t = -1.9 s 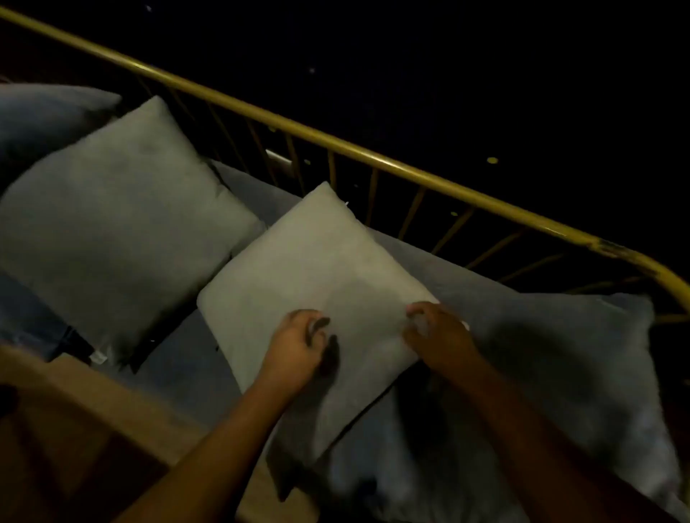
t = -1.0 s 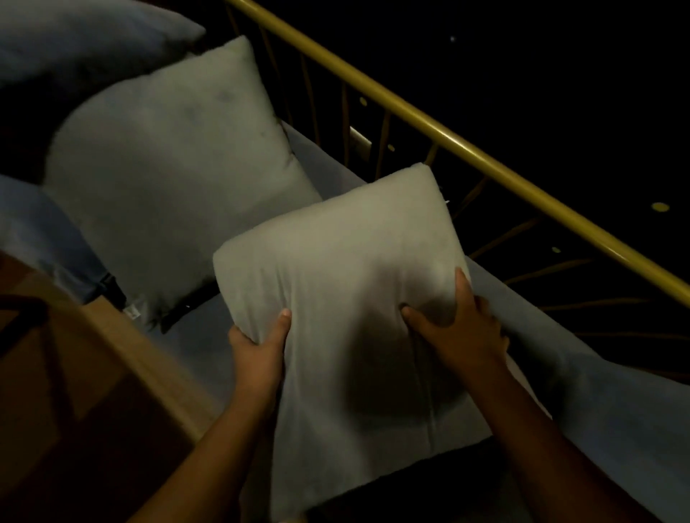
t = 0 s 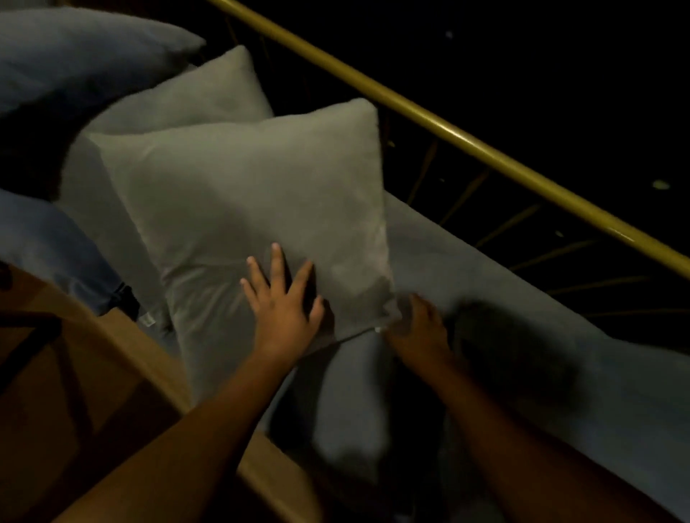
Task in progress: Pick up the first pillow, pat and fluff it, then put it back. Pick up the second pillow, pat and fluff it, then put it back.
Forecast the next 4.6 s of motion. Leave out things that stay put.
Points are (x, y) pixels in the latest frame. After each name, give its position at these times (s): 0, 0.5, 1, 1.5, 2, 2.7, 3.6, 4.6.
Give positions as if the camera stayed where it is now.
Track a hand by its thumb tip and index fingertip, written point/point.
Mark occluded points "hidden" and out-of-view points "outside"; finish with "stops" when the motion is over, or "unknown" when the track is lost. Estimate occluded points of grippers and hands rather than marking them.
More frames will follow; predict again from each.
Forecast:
pale gray-green pillow: (259, 232) (291, 264) (291, 264) (291, 264) (291, 264) (291, 264) (291, 264) (271, 242)
blue velvet pillow: (582, 421) (582, 421) (577, 458) (505, 457) (492, 448) (501, 465) (509, 466) (509, 466)
left hand: (322, 299)/(309, 266) (548, 464)/(524, 406) (519, 407)/(470, 390) (508, 418)/(441, 366) (520, 451)/(457, 380) (504, 454)/(458, 395) (389, 370)/(383, 339) (196, 238)/(160, 224)
right hand: (379, 326)/(407, 293) (643, 490)/(689, 463) outside outside (574, 498)/(634, 494) outside (446, 402)/(460, 376) (305, 186)/(365, 158)

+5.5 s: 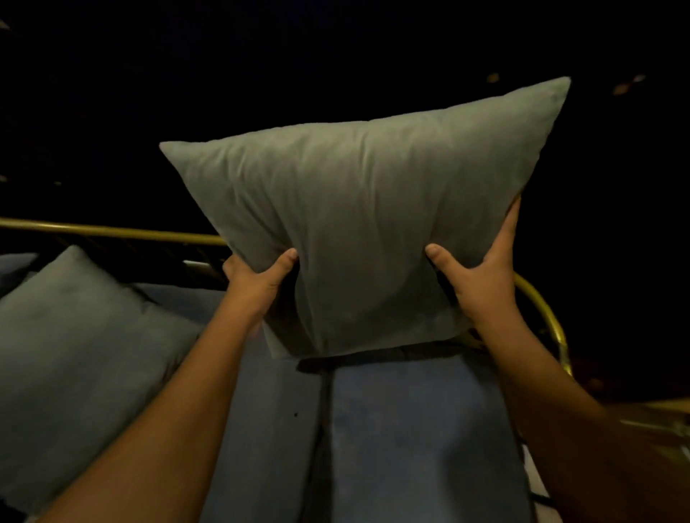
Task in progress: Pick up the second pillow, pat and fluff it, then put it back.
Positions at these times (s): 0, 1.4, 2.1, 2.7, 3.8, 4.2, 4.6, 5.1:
pale gray-green pillow: (367, 221) (419, 283) (350, 321) stops
pale gray-green pillow: (75, 367) (75, 367) (75, 367) (75, 367) (96, 371) (119, 367) (143, 405) (126, 408)
left hand: (294, 242)/(248, 232) (426, 279)/(416, 221) (151, 372)/(168, 346) outside (49, 311)/(30, 284) (52, 309)/(37, 285) (89, 351)/(82, 330) (82, 353)/(73, 341)
right hand: (427, 245)/(514, 196) (461, 288)/(502, 234) (198, 353)/(222, 334) (6, 389)/(52, 359) (112, 339)/(165, 343) (123, 326)/(186, 318) (139, 361)/(211, 353) (121, 367)/(193, 353)

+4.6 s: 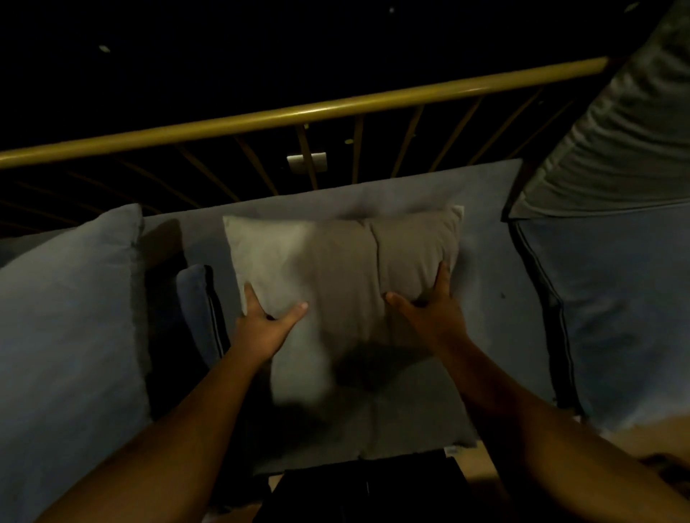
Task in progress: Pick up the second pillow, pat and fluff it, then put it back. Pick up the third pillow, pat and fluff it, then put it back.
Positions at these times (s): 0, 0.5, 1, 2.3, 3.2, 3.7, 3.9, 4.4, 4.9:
pale gray-green pillow: (350, 334) (332, 342) (331, 335) (319, 353) stops
blue velvet pillow: (65, 356) (65, 356) (65, 356) (149, 354) (145, 348) (103, 136) (156, 25) (271, 67) (286, 115)
left hand: (308, 298)/(250, 277) (295, 303)/(243, 292) (277, 324)/(228, 308) outside outside outside outside (144, 187)/(86, 168) (189, 190)/(108, 172)
right hand: (383, 292)/(444, 259) (359, 305)/(421, 265) (363, 316)/(418, 277) outside/(63, 319) outside/(33, 312) outside/(46, 62) (142, 33)/outside (361, 133)/(402, 84) (325, 163)/(417, 115)

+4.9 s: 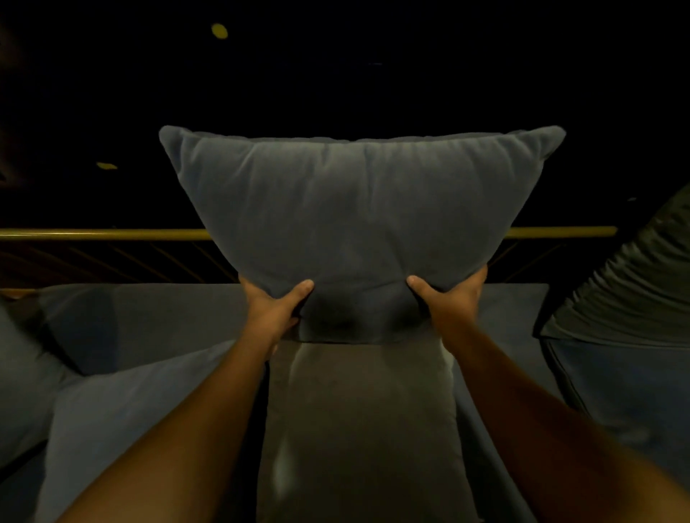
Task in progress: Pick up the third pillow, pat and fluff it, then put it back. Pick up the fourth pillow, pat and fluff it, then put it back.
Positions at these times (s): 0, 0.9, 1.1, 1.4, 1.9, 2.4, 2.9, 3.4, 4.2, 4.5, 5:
blue velvet pillow: (361, 226) (378, 238) stops
light gray pillow: (22, 388) (22, 388) (22, 388) (22, 388) (22, 388) outside outside outside outside outside outside
blue velvet pillow: (146, 431) (146, 431) (146, 431) (146, 431) (146, 431) (146, 431) (146, 431) (146, 431) (146, 431) (146, 431) (172, 448)
left hand: (310, 281)/(253, 259) (167, 458)/(157, 429) (69, 470)/(77, 447) (4, 447)/(16, 432) outside outside outside outside outside (29, 461)/(35, 449) (94, 461)/(55, 464)
right hand: (410, 277)/(478, 253) (214, 435)/(237, 394) (143, 445)/(167, 418) (77, 440)/(105, 416) (23, 400)/(52, 374) outside outside outside outside (91, 417)/(130, 369) (179, 435)/(241, 396)

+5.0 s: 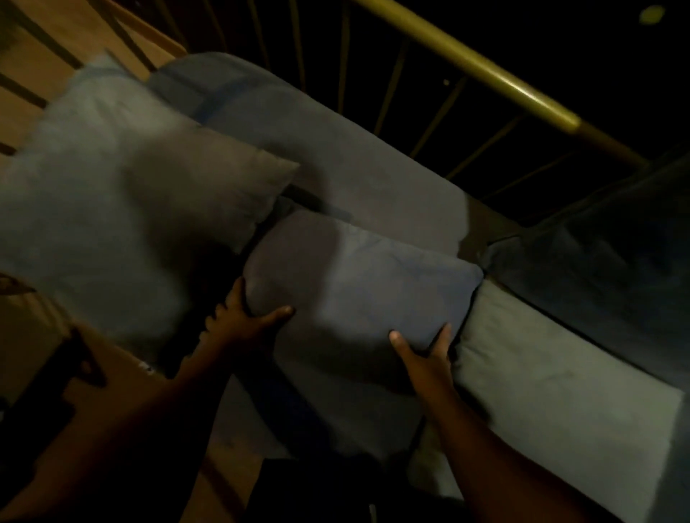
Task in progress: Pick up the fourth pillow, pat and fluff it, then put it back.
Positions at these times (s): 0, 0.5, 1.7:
blue velvet pillow: (350, 329) (348, 331) outside
left hand: (293, 309)/(239, 281) (289, 307)/(262, 293) outside
right hand: (388, 334)/(446, 324) (392, 338)/(434, 317) outside

